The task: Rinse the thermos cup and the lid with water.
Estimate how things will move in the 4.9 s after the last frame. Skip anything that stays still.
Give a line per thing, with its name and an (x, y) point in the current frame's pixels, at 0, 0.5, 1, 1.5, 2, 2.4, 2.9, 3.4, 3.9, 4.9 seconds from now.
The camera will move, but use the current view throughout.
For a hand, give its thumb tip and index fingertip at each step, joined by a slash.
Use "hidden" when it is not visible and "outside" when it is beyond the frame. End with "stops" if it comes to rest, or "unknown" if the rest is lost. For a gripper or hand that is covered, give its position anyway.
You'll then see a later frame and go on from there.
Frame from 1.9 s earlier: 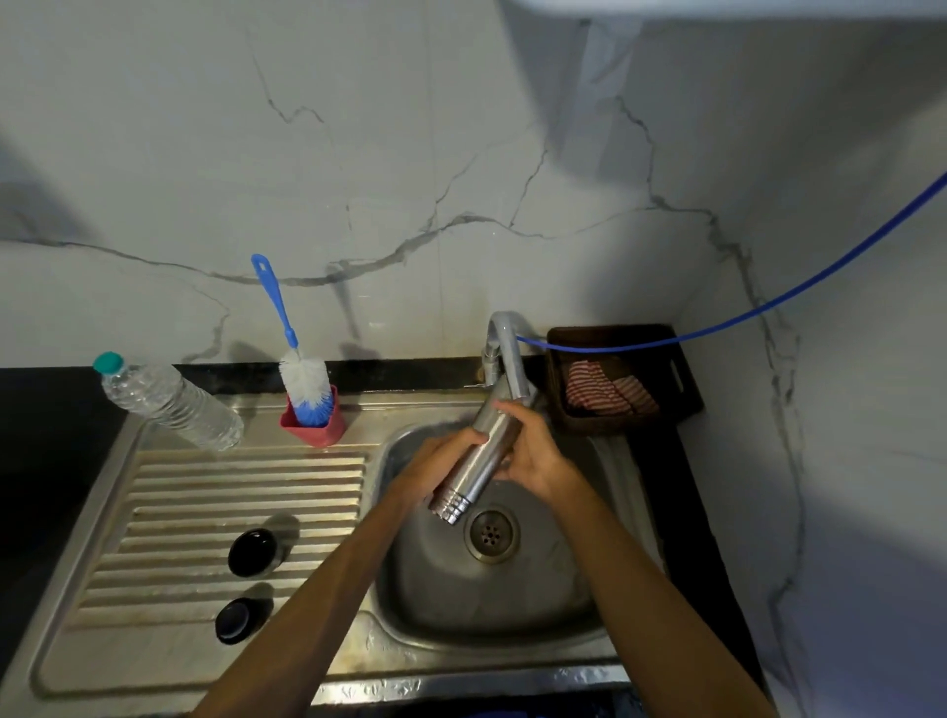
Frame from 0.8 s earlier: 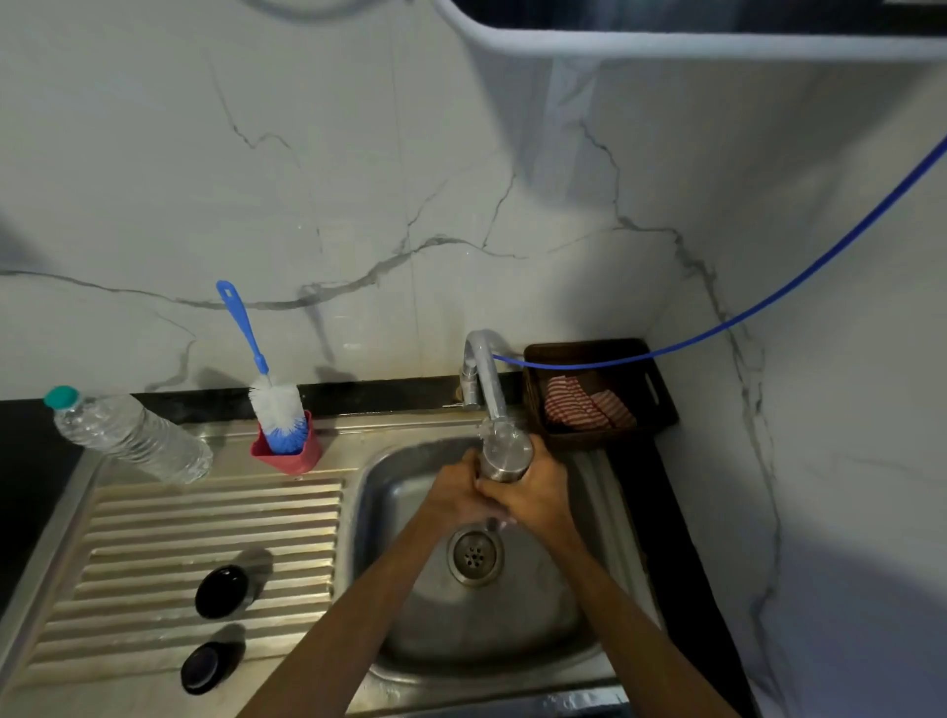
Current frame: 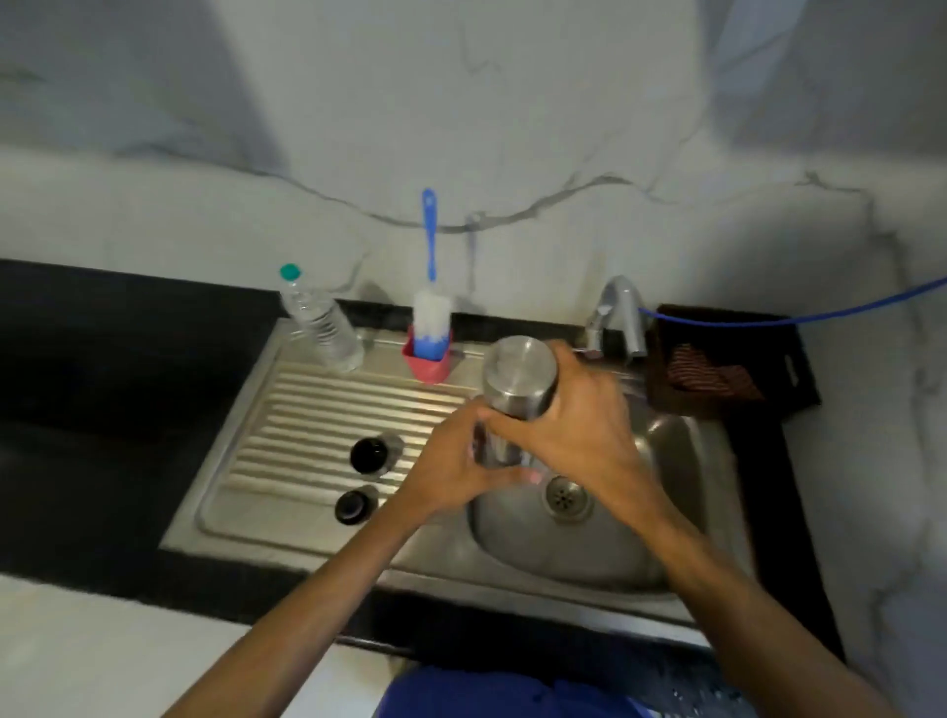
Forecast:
stainless steel thermos body: (516, 397) (207, 410) (225, 432) (227, 430) (216, 439) stops
black thermos stopper: (354, 506) (354, 506) (354, 506) (332, 516) (444, 521) (598, 418) (605, 381) (605, 398) (602, 381) (593, 381)
left hand: (538, 477)/(514, 419) (234, 443)/(201, 439) (225, 459)/(212, 437) (231, 471)/(217, 440) (315, 511)/(296, 508) (521, 455)/(499, 435) (547, 417)/(535, 409) (561, 406)/(553, 405) (564, 400)/(559, 400) (544, 410)/(543, 414)
right hand: (486, 419)/(529, 357) (343, 466)/(324, 412) (352, 490)/(340, 432) (335, 553)/(314, 518) (427, 504)/(452, 519) (585, 407)/(602, 407) (607, 370)/(593, 376) (615, 386)/(588, 396) (591, 395)/(597, 376) (590, 393)/(589, 372)

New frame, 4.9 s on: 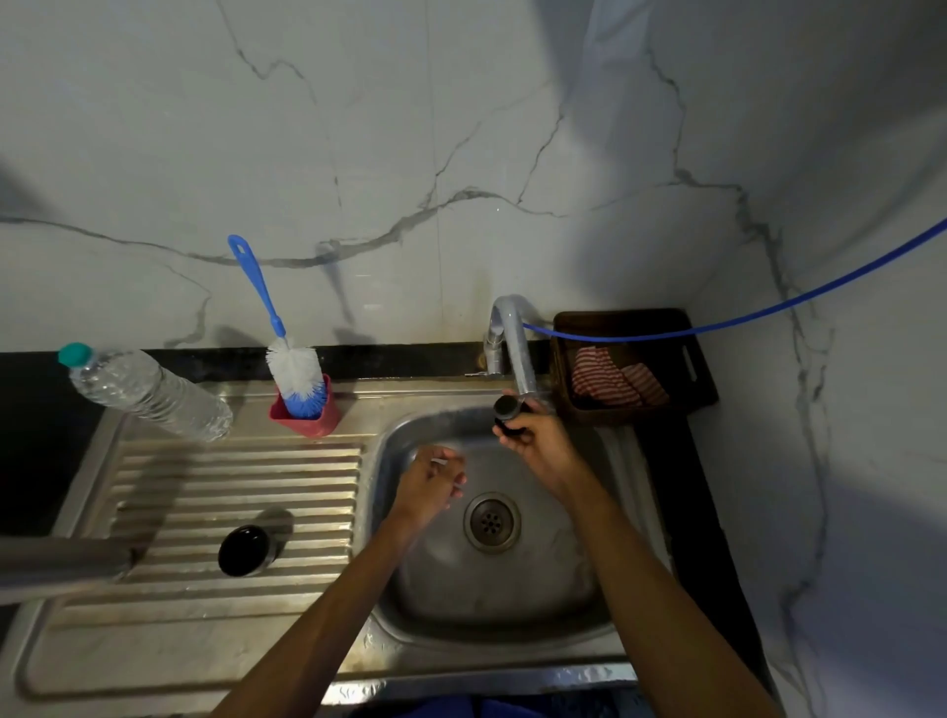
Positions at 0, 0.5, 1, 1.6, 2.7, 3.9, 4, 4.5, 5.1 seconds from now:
black thermos stopper: (509, 415) (509, 414) (503, 407) (555, 539) (155, 576) (170, 572) stops
steel cup lid with black lining: (246, 551) (246, 551) (246, 551) (246, 551) (246, 551) (513, 408) (516, 418) (529, 427) (501, 425)
left hand: (459, 456)/(458, 460) (461, 457)/(462, 461) (449, 456)/(452, 459) (434, 465)/(435, 470) outside/(21, 651) (400, 472)/(408, 474) (411, 469)/(420, 471) (431, 490)/(443, 489) (416, 488)/(428, 489)
right hand: (508, 427)/(505, 401) (487, 425)/(499, 408) (479, 419)/(496, 409) (545, 558)/(562, 543) (142, 612)/(152, 560) (484, 409)/(502, 410) (500, 408)/(505, 413) (538, 414)/(509, 422) (485, 411)/(498, 413)

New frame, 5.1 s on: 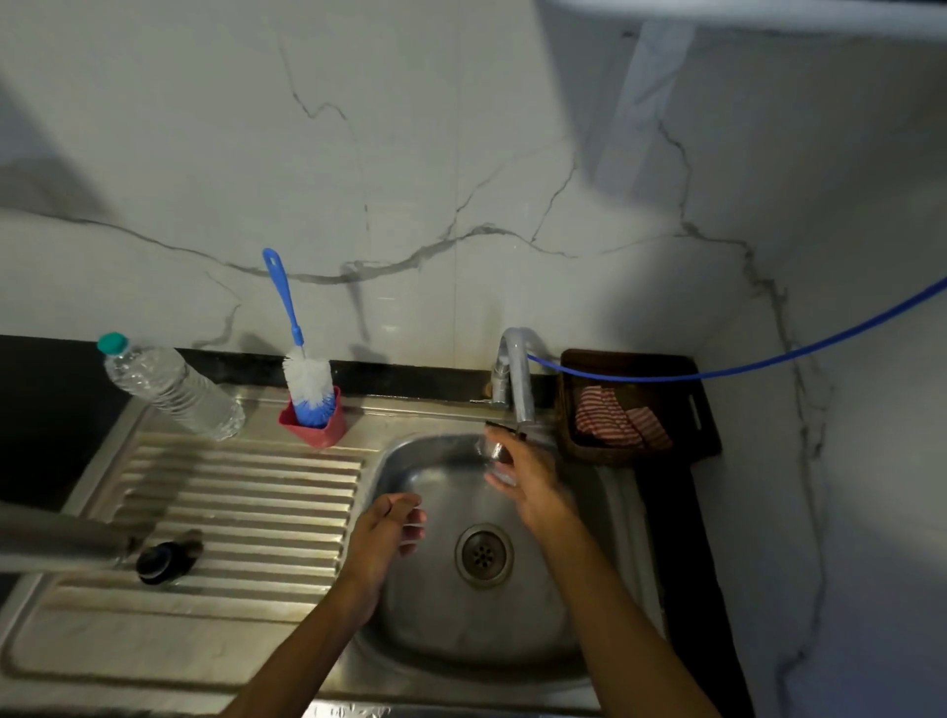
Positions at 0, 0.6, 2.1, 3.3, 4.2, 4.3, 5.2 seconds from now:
stainless steel thermos body: (62, 540) (62, 540) (62, 540) (62, 540) (76, 523) (82, 512) outside
steel cup lid with black lining: (500, 449) (506, 440) (579, 499) (342, 529) (168, 486) (191, 503) (233, 550)
chrome tap handle: (497, 391) (497, 391) (500, 371) (511, 386) stops
left hand: (410, 501)/(422, 504) (401, 478)/(411, 482) (501, 382)/(504, 375) (211, 588)/(222, 582) (46, 570)/(47, 515) (50, 559)/(44, 511) outside
right hand: (485, 432)/(498, 437) (486, 458)/(510, 433) (571, 536)/(591, 485) (305, 549)/(362, 519) (142, 482)/(157, 483) (154, 514)/(195, 484) (133, 516)/(130, 511)

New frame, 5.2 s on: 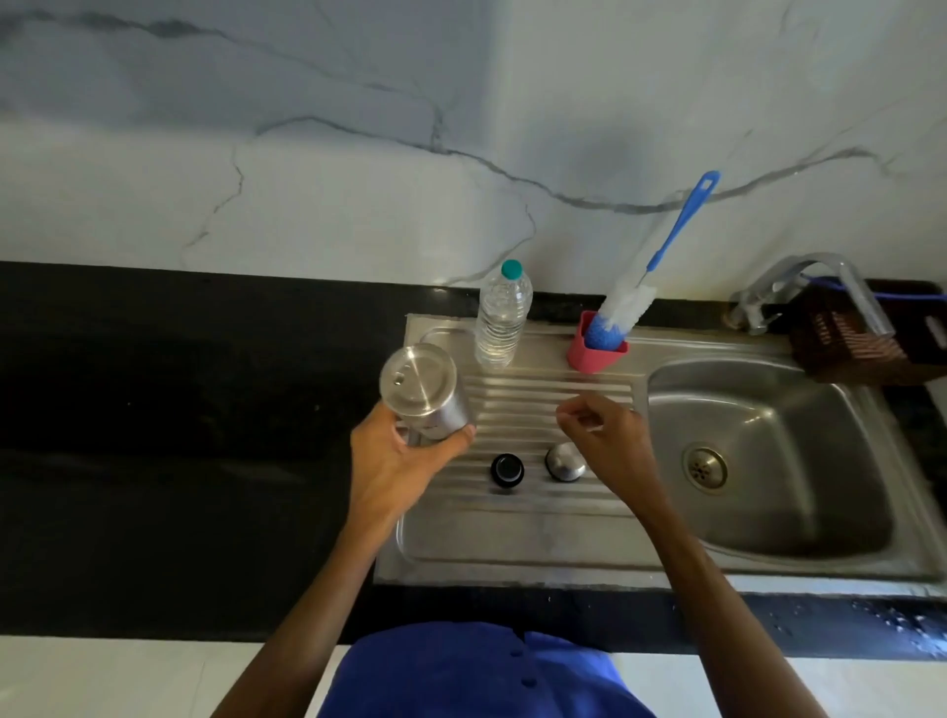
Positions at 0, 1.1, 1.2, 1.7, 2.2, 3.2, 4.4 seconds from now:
stainless steel thermos body: (426, 392) (440, 421) (442, 426) (444, 434) stops
teal bottle cap: (511, 269) (511, 269) (511, 269) (511, 269) (511, 269) (521, 272) (452, 342)
left hand: (470, 443)/(436, 404) (472, 459)/(434, 420) (472, 462)/(435, 425) (445, 507)/(396, 408) (483, 268)/(531, 234) (526, 281)/(525, 253) (465, 338)/(453, 361)
right hand: (565, 421)/(563, 417) (548, 351)/(554, 331) (546, 349)/(550, 330) (484, 342)/(548, 290) (481, 338)/(505, 300) stops

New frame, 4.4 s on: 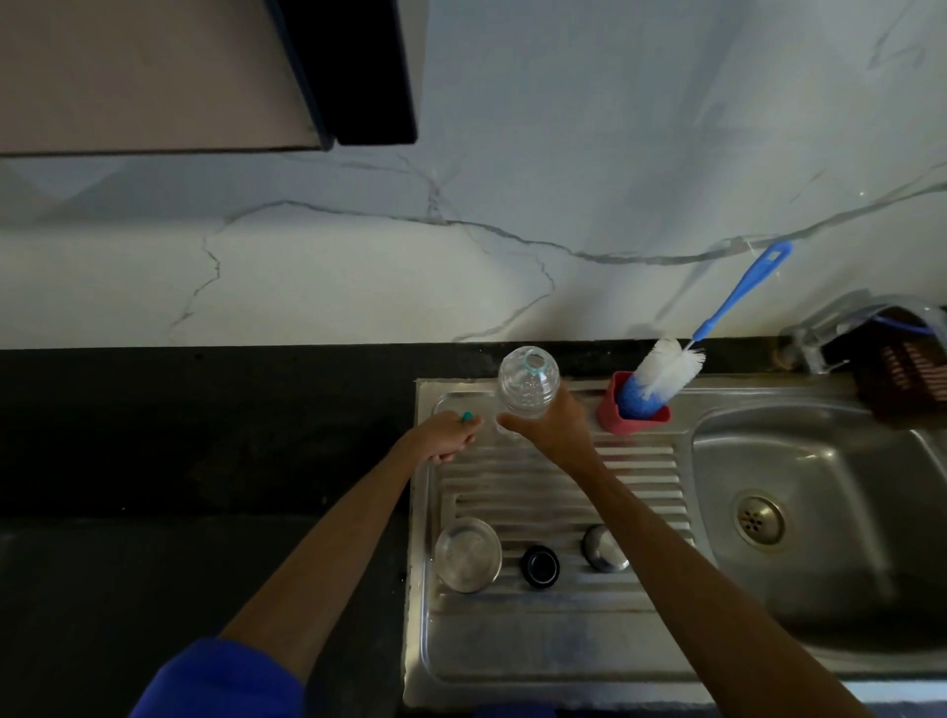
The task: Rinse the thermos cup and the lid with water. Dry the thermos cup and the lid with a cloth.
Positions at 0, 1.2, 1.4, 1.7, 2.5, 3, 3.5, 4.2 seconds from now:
teal bottle cap: (468, 419) (535, 364) stops
red and white checked cloth: (914, 370) (914, 370) (914, 370) (914, 370) (914, 370) (914, 370) (918, 358) (870, 545)
left hand: (481, 414)/(470, 444) (521, 387)/(544, 316) (529, 373)/(548, 327) (540, 361)/(544, 335) (740, 479)/(737, 433) (875, 504)/(851, 468) (818, 498)/(810, 483) outside/(892, 499)
right hand: (496, 424)/(524, 380) (492, 419)/(520, 382) (496, 425)/(535, 373) (515, 436)/(553, 390) (783, 506)/(779, 506) outside outside outside/(914, 514)

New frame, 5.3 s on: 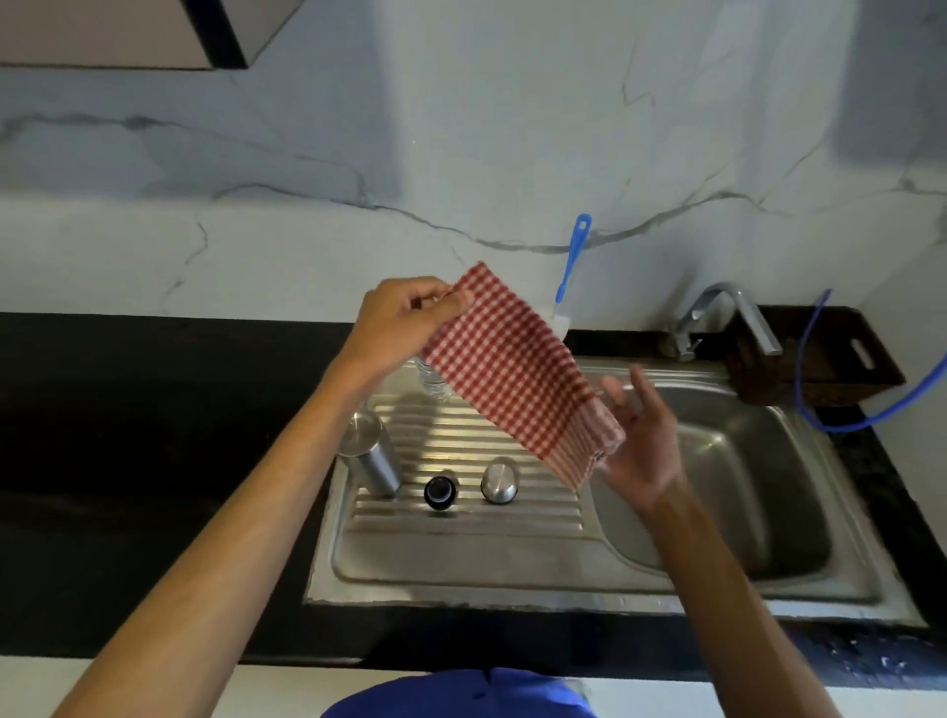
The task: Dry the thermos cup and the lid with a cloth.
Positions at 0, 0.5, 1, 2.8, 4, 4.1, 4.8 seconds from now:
stainless steel thermos body: (368, 452) (368, 452) (368, 452) (721, 382) (616, 396) (620, 379) (657, 407)
red and white checked cloth: (521, 373) (509, 407) (538, 432) (791, 365) (689, 501) (690, 487) (694, 510)
left hand: (466, 295)/(468, 307) (459, 334)/(460, 344) (411, 388)/(384, 331) (826, 287)/(771, 281) (612, 318)/(624, 348) (599, 319)/(605, 334) (751, 425)/(662, 349)
right hand: (624, 367)/(574, 380) (563, 420)/(543, 418) (543, 423)/(534, 416) (840, 348)/(802, 321) (723, 420)/(676, 454) (750, 433)/(692, 449) (758, 465)/(726, 458)

